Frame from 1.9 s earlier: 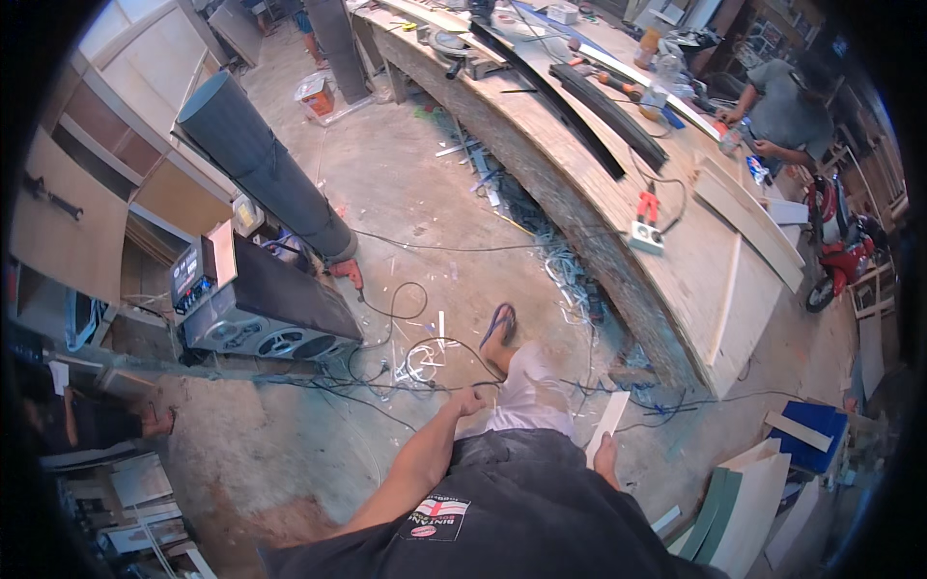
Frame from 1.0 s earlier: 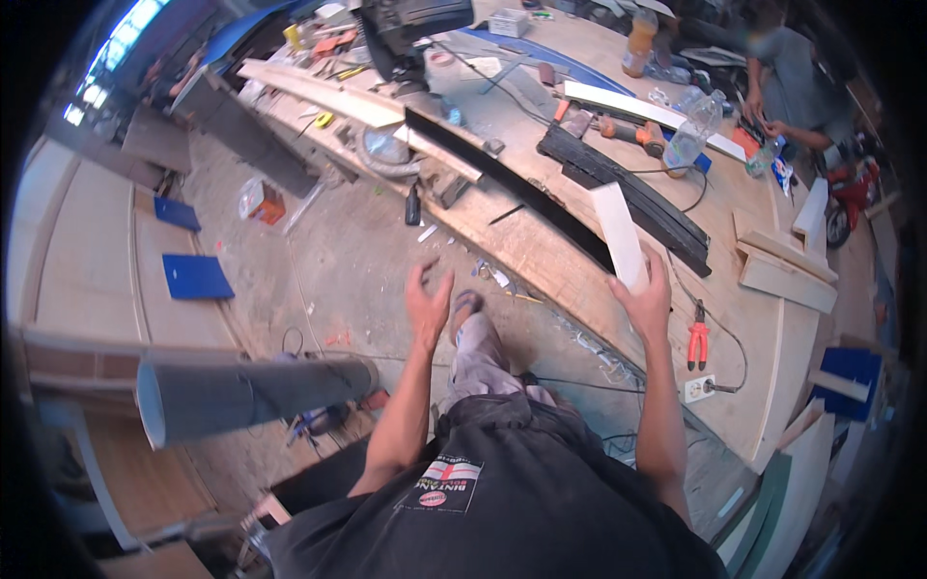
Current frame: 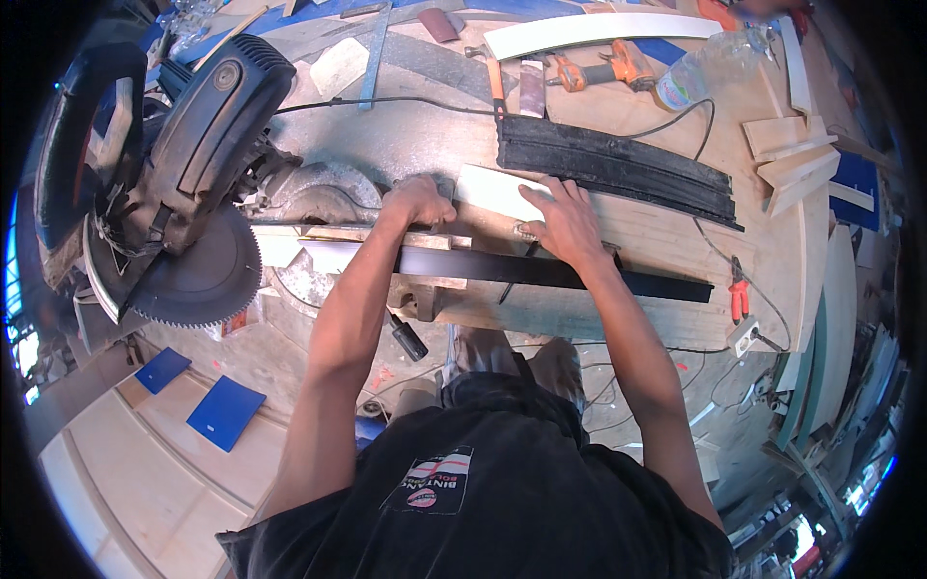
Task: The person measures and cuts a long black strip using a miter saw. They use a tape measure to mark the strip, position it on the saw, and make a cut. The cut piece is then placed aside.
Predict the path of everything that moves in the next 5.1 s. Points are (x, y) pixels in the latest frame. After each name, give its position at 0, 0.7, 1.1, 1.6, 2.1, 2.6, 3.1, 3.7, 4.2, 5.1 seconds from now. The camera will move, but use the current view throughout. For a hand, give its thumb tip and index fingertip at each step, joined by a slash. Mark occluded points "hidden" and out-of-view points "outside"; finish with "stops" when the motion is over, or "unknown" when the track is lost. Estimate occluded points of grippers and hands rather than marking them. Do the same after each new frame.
short white board: (507, 194) (506, 196) (508, 198) (510, 195) (507, 198) (506, 200) (506, 200) (506, 198) (501, 204) (610, 206)
left hand: (446, 218)/(429, 206) (447, 218)/(425, 211) (450, 219)/(439, 211) (452, 213)/(434, 203) (445, 219)/(425, 211) (442, 226)/(428, 220) (444, 227)/(427, 218) (445, 223)/(423, 216) (442, 217)/(417, 210) (485, 263)/(455, 238)
right hand: (530, 226)/(525, 190) (531, 225)/(523, 191) (535, 230)/(527, 189) (536, 226)/(532, 188) (534, 226)/(527, 191) (533, 225)/(524, 193) (535, 227)/(525, 195) (534, 226)/(527, 193) (535, 234)/(528, 184) (601, 254)/(638, 208)

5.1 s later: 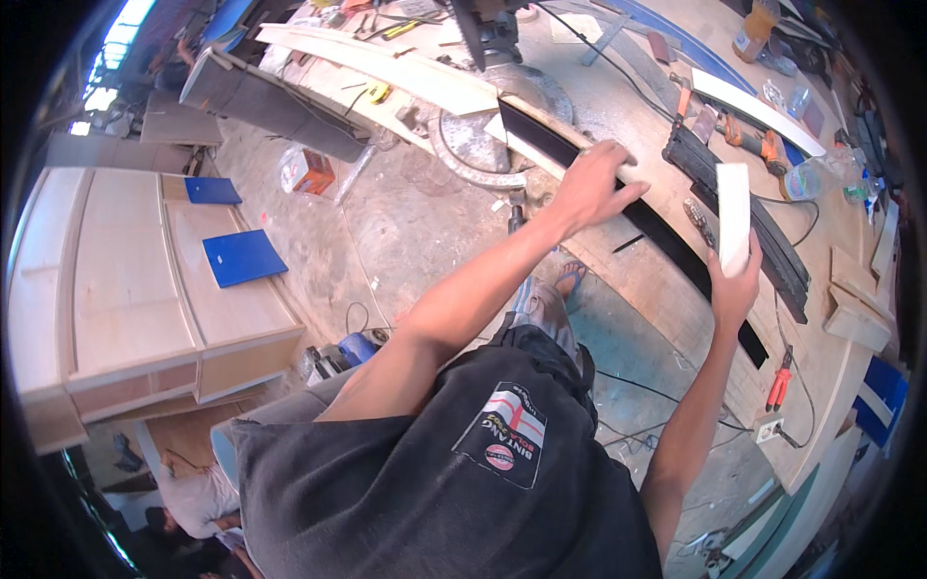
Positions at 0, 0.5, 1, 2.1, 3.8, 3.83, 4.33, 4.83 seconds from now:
short white board: (734, 217) (652, 358) (608, 332) (659, 264) (665, 190) (665, 191) (658, 179) (656, 150)
left hand: (643, 189)/(626, 164) (402, 184)/(406, 192) (392, 106)/(412, 121) (402, 111)/(414, 129) (416, 86)/(422, 118) (417, 86)/(422, 118) (425, 94)/(425, 110) (414, 89)/(418, 117)
right hand: (714, 251)/(752, 231) (624, 382)/(657, 373) (573, 356)/(609, 354) (623, 285)/(659, 289) (653, 229)/(681, 229) (653, 228)/(682, 229) (644, 220)/(682, 220) (657, 196)/(683, 173)

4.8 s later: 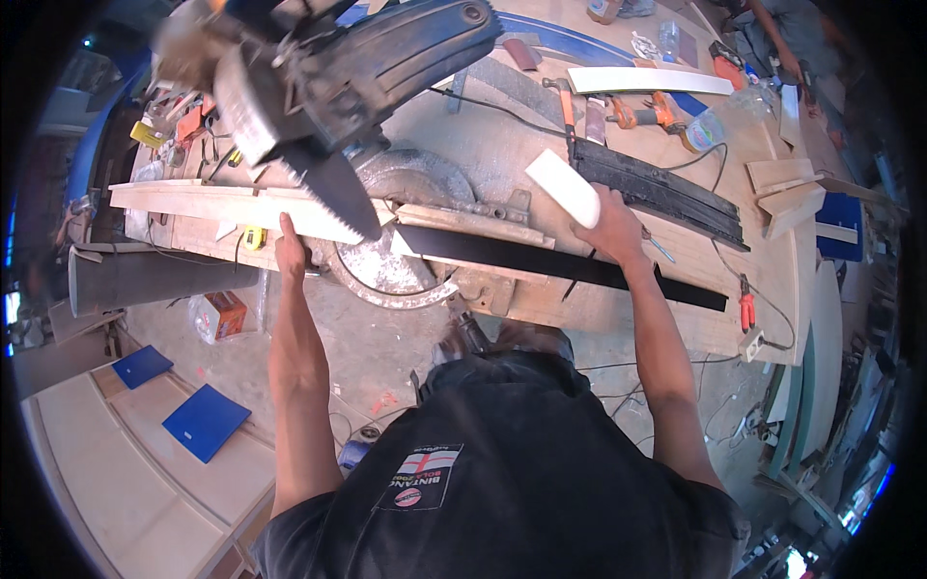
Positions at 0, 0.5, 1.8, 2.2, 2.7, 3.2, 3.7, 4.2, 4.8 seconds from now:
short white board: (565, 188) (521, 168) (529, 178) stops
long black strip: (568, 266) (568, 266) (568, 266) (568, 266) (568, 266) (568, 266) (568, 266) (568, 266) (570, 246)
left hand: (286, 216)/(303, 238) (341, 303)/(323, 303) (437, 298)/(462, 321) (438, 297)/(463, 320) (440, 289)/(464, 311) (440, 285)/(462, 305) (444, 284)/(471, 296) (334, 282)/(351, 290) (308, 239)/(316, 245)
right hand: (577, 225)/(594, 189) (542, 198)/(544, 158) outside/(425, 1) outside outside outside outside/(452, 9) (612, 225)/(623, 206) (602, 275)/(634, 252)

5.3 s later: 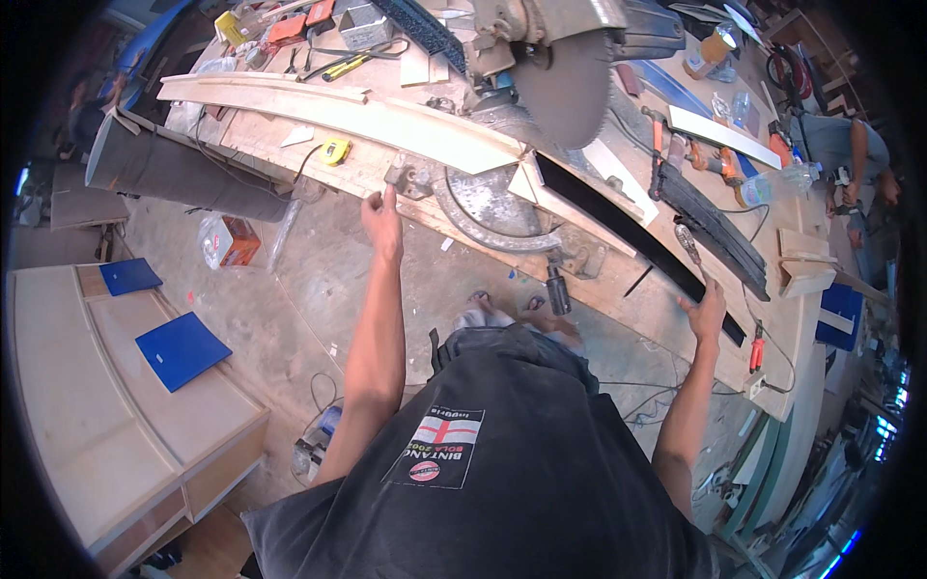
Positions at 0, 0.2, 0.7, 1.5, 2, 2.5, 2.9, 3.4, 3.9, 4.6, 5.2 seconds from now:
left hand: (391, 188)/(384, 196) (422, 229)/(404, 231) (580, 277)/(566, 247) (617, 248)/(617, 193) (622, 248)/(614, 197) (628, 226)/(617, 188) (627, 227)/(615, 194) (628, 227)/(619, 188) (630, 204)/(608, 185) (633, 200)/(612, 186) (642, 200)/(618, 187)
right hand: (681, 299)/(705, 273) (684, 303)/(699, 279) (686, 298)/(697, 276) (691, 298)/(706, 261) (693, 302)/(707, 265) (678, 288)/(691, 258) (670, 283)/(682, 254) (670, 282)/(682, 253) (670, 283)/(681, 254) (674, 279)/(684, 253) (679, 278)/(689, 251)

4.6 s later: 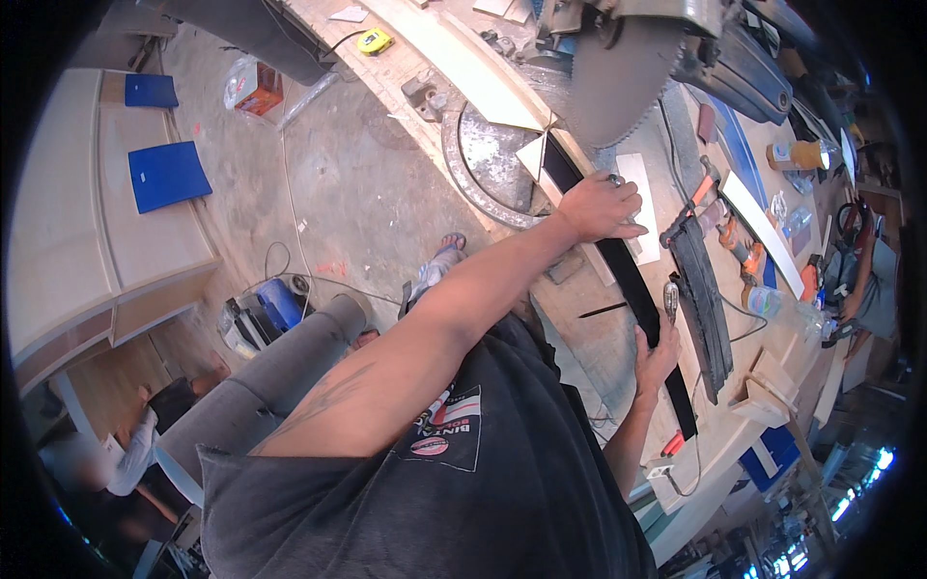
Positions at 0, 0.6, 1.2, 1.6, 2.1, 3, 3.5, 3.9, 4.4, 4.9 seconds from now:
long black strip: (633, 287) (633, 276) (636, 282) (631, 280) (628, 276) (630, 281) (628, 282) (627, 286) (639, 308) (641, 312)
left hand: (640, 233)/(628, 208) (649, 239)/(633, 213) (650, 243)/(637, 218) (644, 237)/(630, 212) (638, 212)/(629, 196) (632, 213)/(628, 200) (630, 212)/(626, 200) (626, 208)/(617, 192) (619, 199)/(608, 189) (619, 199)/(610, 191)
right hand: (639, 329)/(662, 311) (644, 332)/(668, 313) (638, 323)/(664, 305) (622, 295)/(648, 272) (616, 282)/(641, 260) (617, 289)/(642, 267) (614, 288)/(640, 268) (610, 287)/(636, 265) (609, 291)/(637, 269) (625, 329)/(662, 313)

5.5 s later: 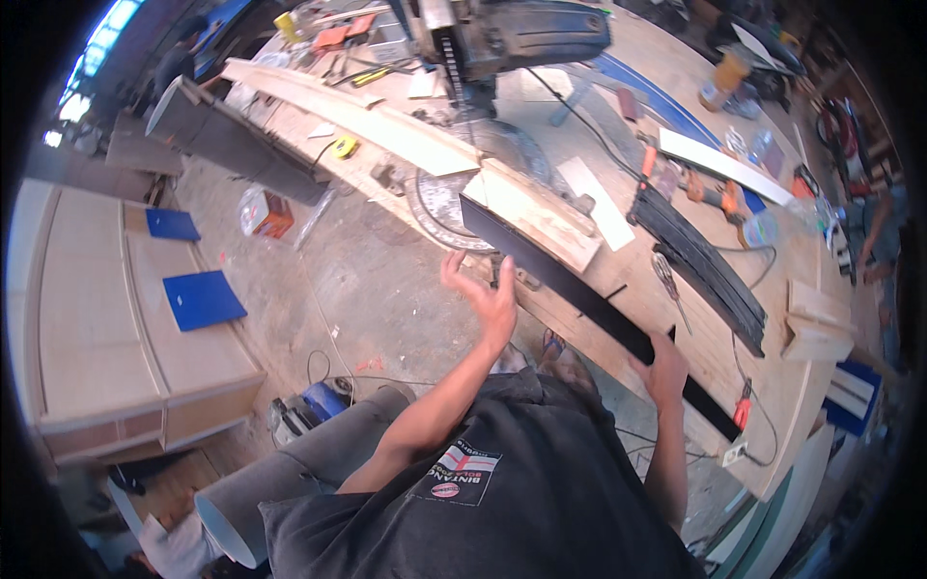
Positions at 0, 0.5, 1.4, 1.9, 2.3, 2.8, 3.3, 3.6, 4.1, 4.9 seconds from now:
long black strip: (601, 311) (354, 303) (179, 321) (211, 219) (213, 219) (193, 239) (146, 299) (172, 289) (182, 276) (190, 263)
yellow tape measure: (345, 146) (345, 146) (360, 141) (289, 172) (228, 225) (236, 250) (352, 279) (291, 272) (267, 273) (276, 268)
left hand: (508, 261)/(466, 250) (356, 289)/(359, 291) (210, 302)/(204, 307) (231, 239)/(229, 242) (226, 240)/(231, 234) (213, 251)/(210, 250) (134, 300)/(154, 287) (160, 301)/(184, 281) (175, 287)/(202, 265) (182, 269)/(210, 253)
right hand: (627, 356)/(647, 333) (411, 352)/(403, 306) (366, 163)/(360, 143) (288, 166)/(294, 161) (227, 240)/(242, 212) (238, 264)/(241, 238) (350, 281)/(354, 273) (292, 273)/(296, 264) (267, 275)/(273, 267) (275, 270)/(281, 261)

